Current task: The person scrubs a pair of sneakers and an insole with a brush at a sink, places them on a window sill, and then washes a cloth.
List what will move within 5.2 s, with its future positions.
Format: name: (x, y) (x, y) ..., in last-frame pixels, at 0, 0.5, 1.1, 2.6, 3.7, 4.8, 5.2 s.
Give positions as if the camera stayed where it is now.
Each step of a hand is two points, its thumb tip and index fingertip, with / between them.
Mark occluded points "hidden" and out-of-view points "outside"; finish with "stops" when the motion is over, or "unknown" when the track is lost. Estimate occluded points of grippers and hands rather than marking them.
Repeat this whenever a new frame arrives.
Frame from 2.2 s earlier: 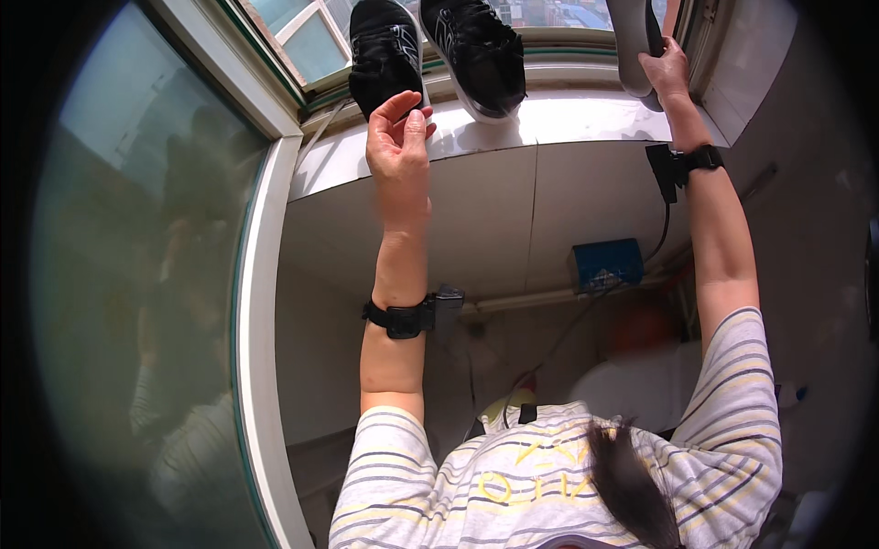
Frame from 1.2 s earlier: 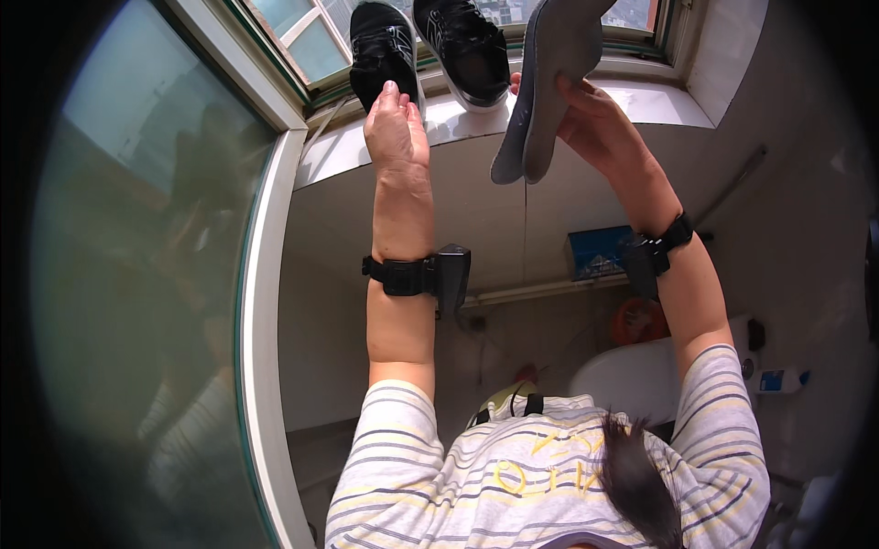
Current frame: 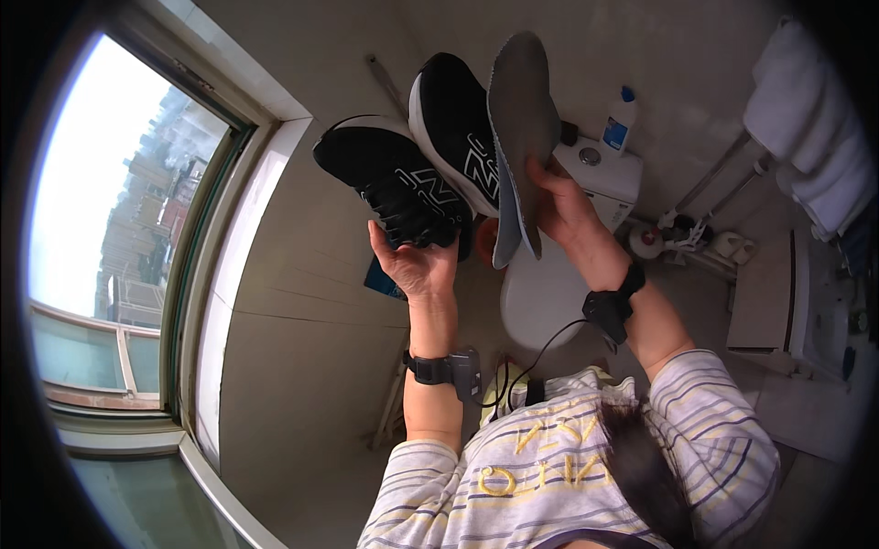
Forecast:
black sneaker: (396, 185) (812, 274) (861, 282) (829, 411) (822, 460) hidden hidden
black sneaker: (456, 130) (823, 305) (866, 336) (835, 424) (816, 477) hidden hidden
pair of gray insoles: (522, 140) (822, 344) (861, 365) (825, 437) (806, 485) hidden hidden
left hand: (373, 230)/(396, 192) (801, 276)/(808, 279) (866, 281)/(870, 288) (839, 313)/(835, 314) (833, 374)/(838, 367) unknown
right hand: (527, 164)/(514, 146) (818, 355)/(819, 340) (862, 368)/(863, 360) (827, 437)/(824, 433) (807, 487)/(806, 484) unknown

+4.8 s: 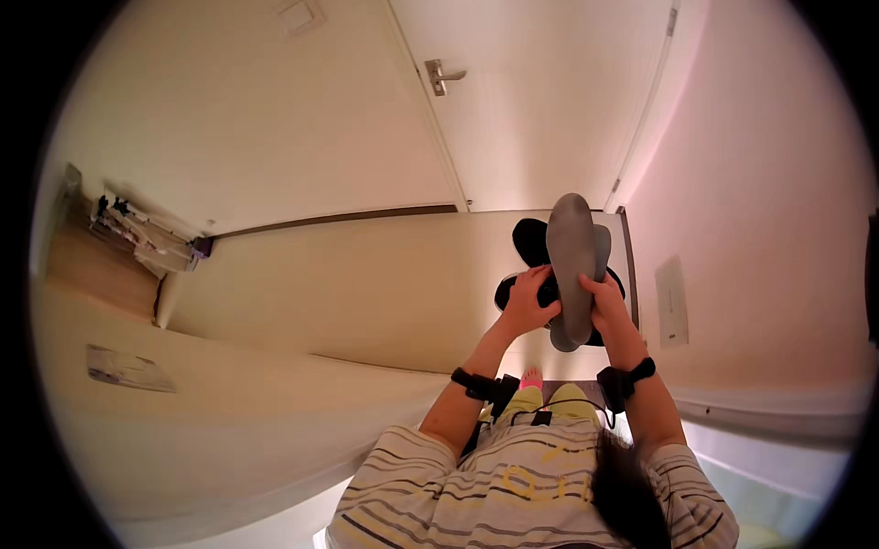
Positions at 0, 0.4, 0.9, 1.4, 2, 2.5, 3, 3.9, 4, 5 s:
black sneaker: (511, 291) (455, 265) (431, 228) (414, 180) (440, 218) (462, 256) (456, 269) hidden hidden (517, 465)
black sneaker: (532, 243) (437, 214) hidden hidden (424, 178) (437, 219) (428, 246) hidden hidden (473, 463)
pair of gray insoles: (575, 268) (476, 192) (433, 173) (437, 162) (430, 146) (440, 180) (441, 212) hidden hidden (464, 460)
white door with metal handle: (536, 96) (536, 96) (536, 96) (536, 96) (495, 72) (465, 88) outside stops
left hand: (553, 305)/(553, 275) (492, 220)/(463, 208) (414, 179)/(396, 177) (453, 104)/(450, 90) (482, 110)/(484, 97) (474, 131)/(469, 117) (494, 170)/(474, 142) (472, 444)/(470, 412) (462, 461)/(461, 429) (385, 529)/(394, 526)
right hand: (580, 278)/(577, 266) (489, 207)/(485, 199) (440, 179)/(437, 175) (445, 165)/(446, 164) (455, 160)/(449, 165) (484, 190)/(478, 197) (515, 219)/(510, 222) (503, 331)/(497, 322) (506, 338)/(500, 329) (504, 458)/(491, 445)

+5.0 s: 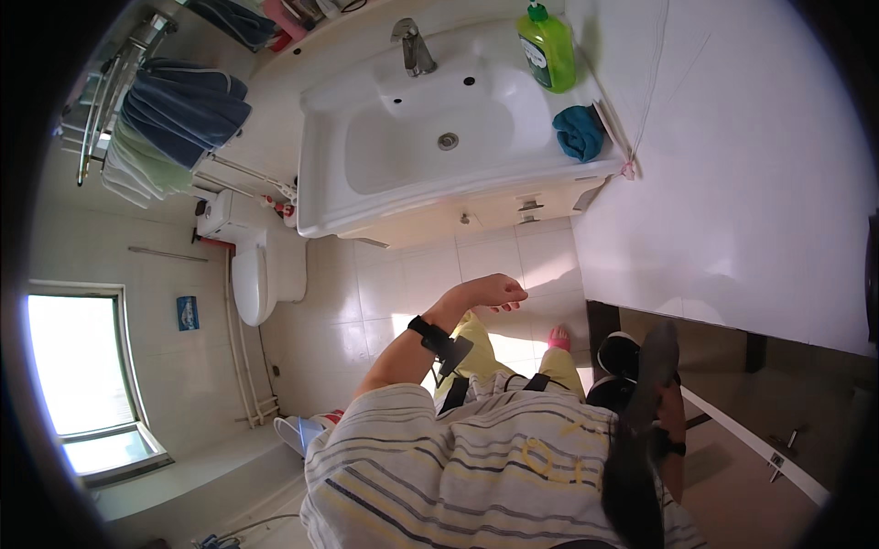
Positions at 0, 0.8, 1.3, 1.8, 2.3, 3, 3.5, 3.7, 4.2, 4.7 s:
black sneaker: (608, 394) (322, 174) (313, 177) (323, 181) (309, 166) stops
black sneaker: (619, 357) (296, 123) (287, 143) (311, 134) stops
pair of gray insoles: (658, 360) (342, 113) (313, 124) (339, 93) (341, 99) stops
teal cloth: (580, 132) (580, 132) (580, 132) (580, 132) (580, 132) (580, 143) (586, 121) (585, 127) (468, 109) (410, 109)
left hand: (525, 296)/(520, 301) (289, 180)/(293, 165) (271, 188)/(276, 181) (274, 196)/(274, 191) (263, 179)/(249, 170) (425, 168)/(421, 162) (456, 158)/(453, 151) (461, 162)/(458, 164) (445, 122)/(466, 136) (405, 107)/(410, 112)
right hand: (652, 391)/(658, 373) (333, 111)/(336, 108) (305, 115)/(308, 118) (329, 92)/(334, 91) (370, 110)/(369, 98) (605, 144)/(603, 138) (613, 117)/(609, 115) (612, 115)/(607, 114) (488, 105)/(484, 108) (419, 57)/(429, 50)

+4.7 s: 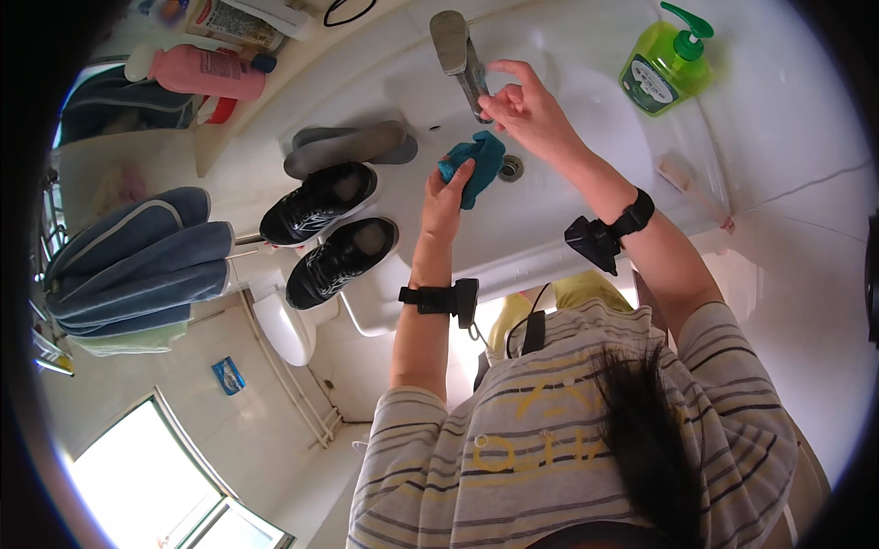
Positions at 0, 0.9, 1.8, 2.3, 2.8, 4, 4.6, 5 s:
teal cloth: (475, 165) (511, 139) (502, 141) (516, 149) (509, 136) (510, 148) (496, 139) (510, 144)
left hand: (467, 162)/(468, 158) (520, 133)/(503, 130) (492, 126)/(486, 126) (461, 130)/(464, 131) (498, 120)/(485, 125) (485, 126)/(490, 144) (471, 127)/(470, 126) (500, 123)/(491, 118)
right hand: (490, 93)/(497, 73) (517, 118)/(499, 126) (519, 129)/(521, 115) (515, 100)/(500, 108) (518, 115)/(507, 122) (519, 118)/(518, 132) (501, 120)/(487, 126) (507, 124)/(500, 123)

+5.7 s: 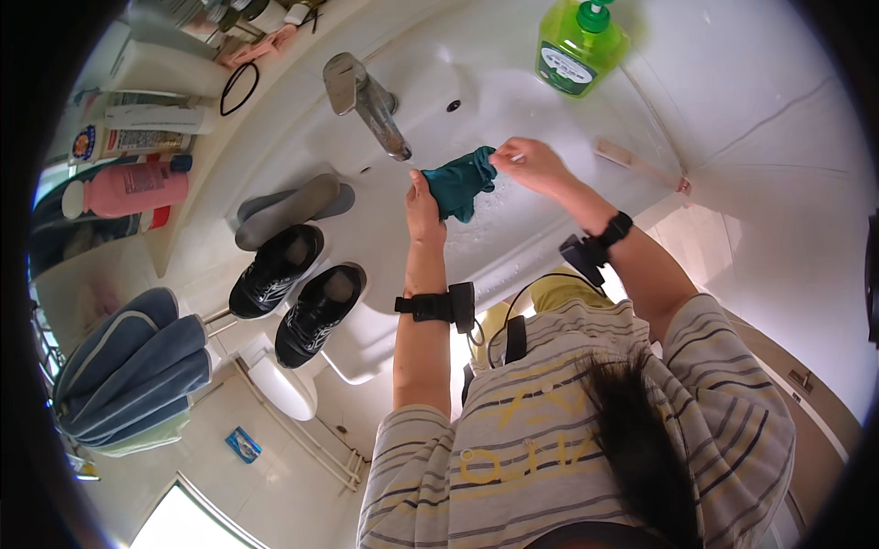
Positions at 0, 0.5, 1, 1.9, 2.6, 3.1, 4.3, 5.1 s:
teal cloth: (460, 183) (575, 119) (487, 224) (433, 163) (424, 167) (440, 173) (445, 165) (437, 161)
pink-handled scrub brush: (637, 163) (658, 136) (578, 157) (611, 144) (631, 159) stops
left hand: (406, 170)/(434, 176) (612, 146)/(608, 127) (482, 234)/(473, 222) (420, 149)/(412, 153) (381, 164)/(410, 156) (405, 180)/(397, 173) (423, 157)/(422, 148) (409, 150)/(410, 151)
right hand: (490, 161)/(499, 157) (662, 163)/(663, 158) (588, 167)/(580, 175) (628, 155)/(625, 151) (601, 144)/(601, 127) (452, 140)/(454, 148) (432, 133)/(419, 147) (424, 111)/(428, 92)

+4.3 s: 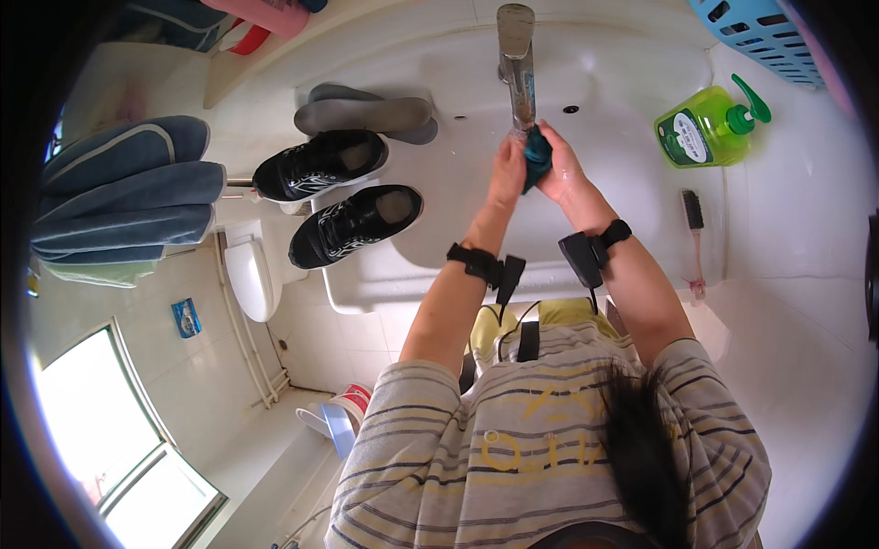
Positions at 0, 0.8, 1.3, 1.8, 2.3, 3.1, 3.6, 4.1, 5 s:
black sneaker: (354, 225) (354, 225) (354, 225) (354, 225) (430, 210) (468, 238) (333, 257) (395, 215) (462, 242)
teal cloth: (536, 155) (529, 147) (507, 162) (521, 176) (581, 183) (579, 219) (574, 227) (546, 222) (526, 206)
left hand: (521, 137)/(520, 129) (511, 124)/(509, 126) (486, 144)/(488, 133) (536, 182)/(514, 168) (498, 190)/(496, 167) (438, 193)/(454, 179) (359, 270)/(358, 257) (346, 195)/(359, 180) (446, 207)/(481, 194)
right hand: (542, 121)/(522, 127) (553, 99)/(561, 85) (528, 112)/(547, 64) (504, 209)/(507, 186) (564, 200)/(574, 195) (565, 213)/(563, 215) (561, 223)/(560, 222) (537, 216)/(526, 217) (515, 222)/(505, 191)

